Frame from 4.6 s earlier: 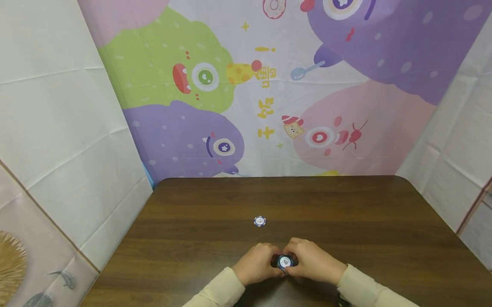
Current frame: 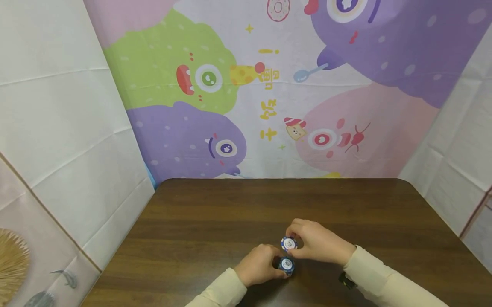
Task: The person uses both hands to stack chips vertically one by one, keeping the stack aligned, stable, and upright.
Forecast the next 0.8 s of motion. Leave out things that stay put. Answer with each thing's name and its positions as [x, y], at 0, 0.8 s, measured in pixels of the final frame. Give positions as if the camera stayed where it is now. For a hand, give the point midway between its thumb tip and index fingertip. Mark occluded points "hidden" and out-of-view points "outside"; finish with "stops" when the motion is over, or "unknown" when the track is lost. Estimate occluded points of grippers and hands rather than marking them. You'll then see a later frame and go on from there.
blue and white poker chip: [289, 244] [286, 260]
right hand: [284, 241] [282, 257]

